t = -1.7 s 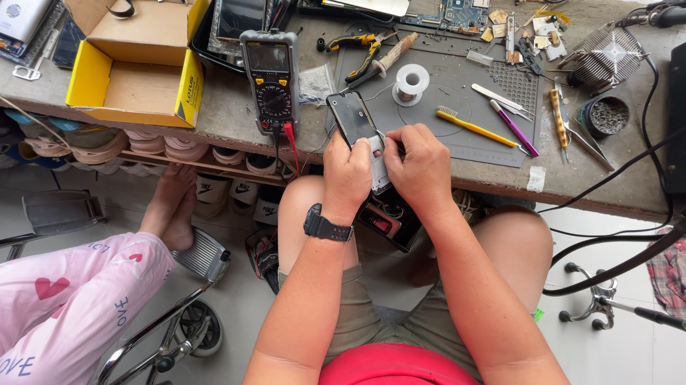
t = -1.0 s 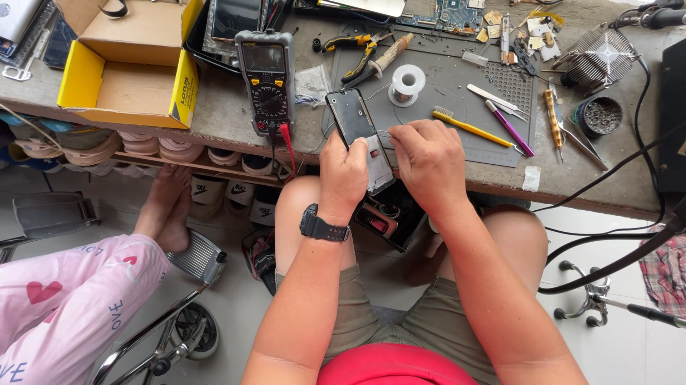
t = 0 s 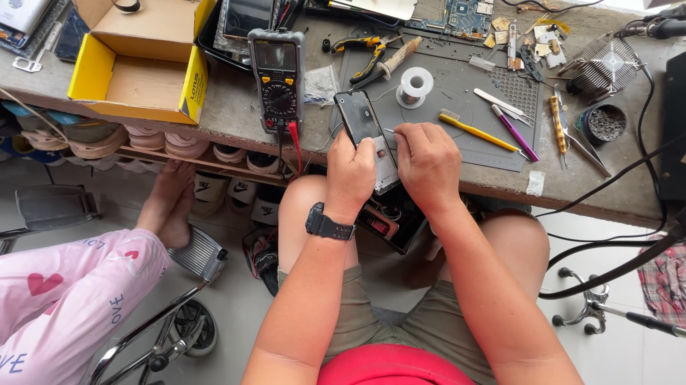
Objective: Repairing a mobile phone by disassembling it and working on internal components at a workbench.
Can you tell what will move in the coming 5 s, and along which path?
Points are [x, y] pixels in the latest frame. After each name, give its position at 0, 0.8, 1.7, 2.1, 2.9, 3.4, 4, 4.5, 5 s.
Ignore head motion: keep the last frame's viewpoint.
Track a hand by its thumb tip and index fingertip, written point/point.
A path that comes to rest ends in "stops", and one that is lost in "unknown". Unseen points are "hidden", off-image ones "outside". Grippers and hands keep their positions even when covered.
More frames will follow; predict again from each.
disassembled phone frame: [368, 139] [367, 138] [373, 126] [372, 128] [377, 143] [386, 139] stops
dark metal tweezers: [391, 133] [403, 146] [348, 172] [369, 160] [400, 141] [403, 145] [401, 145] hidden hidden
left hand: [370, 142]/[373, 135] [363, 139]/[369, 134] [361, 145]/[366, 143] [359, 139]/[364, 137] [375, 145]/[382, 142] [381, 141]/[387, 144] [384, 140]/[388, 142] [384, 140]/[390, 139] [385, 140]/[388, 136]
right hand: [399, 133]/[399, 132] [404, 145]/[396, 139] [331, 174]/[321, 158] [329, 178]/[324, 182] [410, 147]/[404, 139] [414, 145]/[409, 149] stops

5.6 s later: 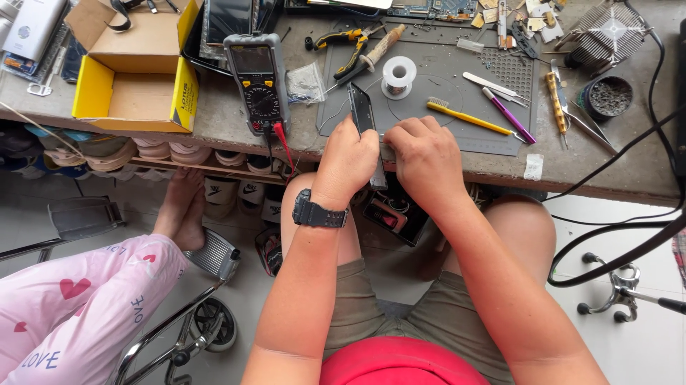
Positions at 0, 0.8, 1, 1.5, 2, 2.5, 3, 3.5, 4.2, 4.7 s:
left hand: [367, 133]/[372, 128] [365, 134]/[371, 129] [365, 133]/[371, 128] [361, 135]/[368, 133] [362, 135]/[369, 134] [363, 133]/[370, 125] [363, 132]/[369, 122] [363, 132]/[368, 121] [356, 136]/[359, 124] [357, 142]/[356, 130]
right hand: [394, 136]/[391, 145] [393, 135]/[392, 146] [393, 136]/[391, 144] [394, 139]/[391, 145] [393, 137]/[390, 142] [392, 135]/[391, 144] [392, 135]/[390, 143] [391, 132]/[389, 139] [422, 131]/[410, 123] [400, 130]/[395, 129]

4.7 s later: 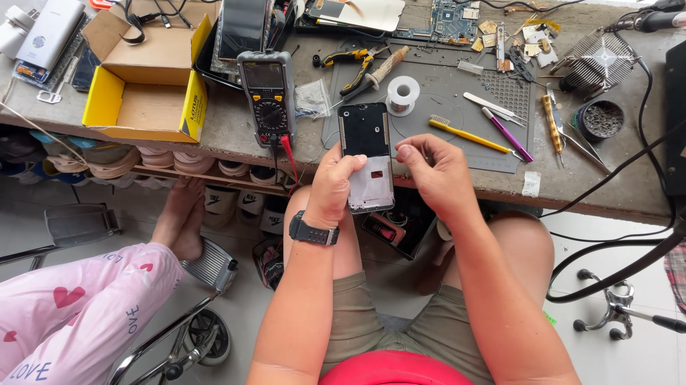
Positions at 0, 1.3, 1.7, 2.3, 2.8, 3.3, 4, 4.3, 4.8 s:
dark metal tweezers: [416, 155] hidden [412, 146] [414, 152] [393, 167] stops
left hand: [361, 157]/[360, 146] [371, 165]/[373, 161] [367, 164]/[368, 161] [351, 156]/[358, 144] stops
right hand: [403, 147]/[398, 145] [410, 138]/[405, 150] [394, 139]/[388, 144] [405, 150]/[403, 137] [385, 165]/[381, 158] [385, 162]/[380, 156] stops

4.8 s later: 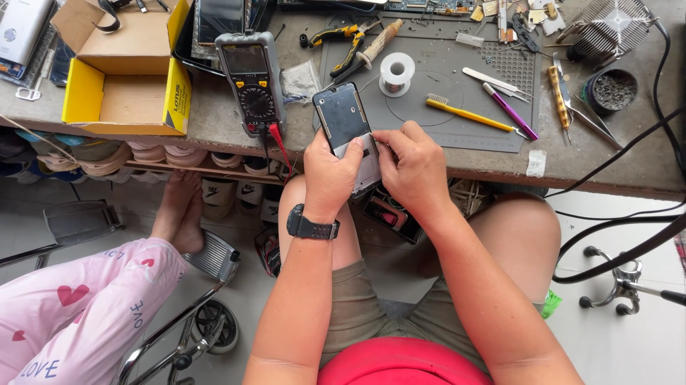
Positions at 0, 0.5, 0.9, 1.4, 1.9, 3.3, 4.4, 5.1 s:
disassembled phone frame: [350, 136] [347, 138] [347, 137] [346, 136] [347, 136] [348, 136] [325, 137] [326, 140]
dark metal tweezers: [386, 149] [387, 151] [385, 149] [383, 148] [382, 140] [382, 149] hidden [393, 135]
left hand: [356, 140]/[351, 127] [354, 139]/[348, 127] [355, 139]/[349, 127] [352, 140]/[344, 128] [352, 138]/[346, 127] [355, 141]/[349, 130] [334, 133]/[328, 122] [336, 137]/[329, 123]
right hand: [382, 143]/[374, 138] [382, 147]/[373, 140] [379, 143]/[371, 137] [376, 143]/[370, 138] [372, 134]/[365, 127] [375, 144]/[372, 142] [394, 130]/[385, 129] [375, 131]/[371, 129]

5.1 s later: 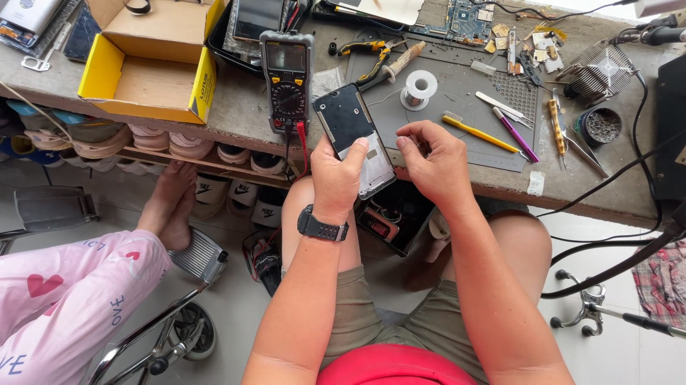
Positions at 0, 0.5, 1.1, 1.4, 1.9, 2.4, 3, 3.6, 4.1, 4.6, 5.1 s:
disassembled phone frame: [355, 141] [373, 144] [373, 149] [376, 149] [371, 148] [368, 148] [342, 138] [367, 149] [394, 168] [385, 154] [383, 150]
dark metal tweezers: [418, 143] [392, 140] [426, 143] [414, 145] [425, 143] [415, 134] [406, 171] [419, 160] [450, 133] [423, 124] [446, 135]
left hand: [364, 139]/[359, 126] [375, 149]/[374, 135] [374, 151]/[376, 139] [377, 153]/[378, 141] [373, 149]/[374, 137] [370, 149]/[371, 133] [347, 140]/[345, 123] [373, 156]/[373, 141] [396, 171]/[398, 160] [396, 140]/[393, 133] [350, 127]/[394, 120]
right hand: [401, 138]/[398, 135] [399, 143]/[404, 149] [410, 142]/[410, 138] [398, 143]/[394, 144] [418, 138]/[414, 146] [420, 142]/[412, 132] [399, 173]/[400, 150] [407, 156]/[402, 149] [434, 120]/[427, 130] [425, 129]/[422, 125] [489, 135]/[491, 133]

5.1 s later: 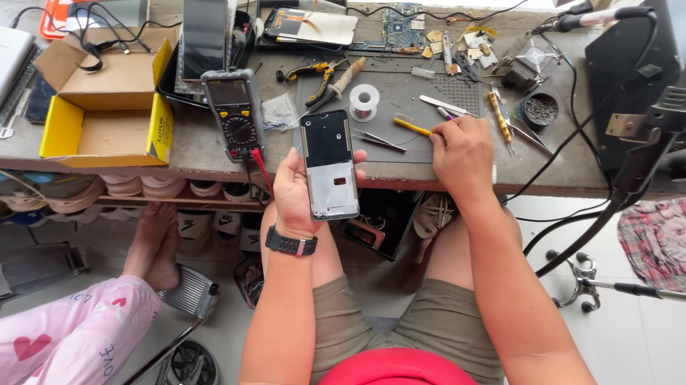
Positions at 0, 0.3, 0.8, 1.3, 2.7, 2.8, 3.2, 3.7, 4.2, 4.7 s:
disassembled phone frame: [330, 165] [327, 166] [338, 173] [342, 178] [344, 173] [346, 175] [335, 167] [328, 167] [324, 165] [312, 164]
yellow toothbrush: [420, 129] [412, 140] [389, 169] [414, 132] [369, 164] [372, 141] [357, 197] [390, 189] [358, 209] [387, 180]
left hand: [295, 149]/[334, 136] [297, 150]/[339, 142] [317, 153]/[349, 155] [322, 157]/[352, 160] [302, 152]/[349, 152] [308, 149]/[355, 152] [302, 149]/[358, 155] [291, 148]/[349, 147] [291, 155]/[338, 144] [277, 158]/[332, 145]
right hand: [434, 135]/[435, 133] [426, 152]/[419, 143] [392, 170]/[389, 171] [413, 137]/[410, 135] [389, 166]/[374, 164] [386, 148]/[376, 143] [366, 198]/[359, 196] [399, 190]/[390, 190] [362, 212]/[357, 210] [396, 182]/[391, 181]

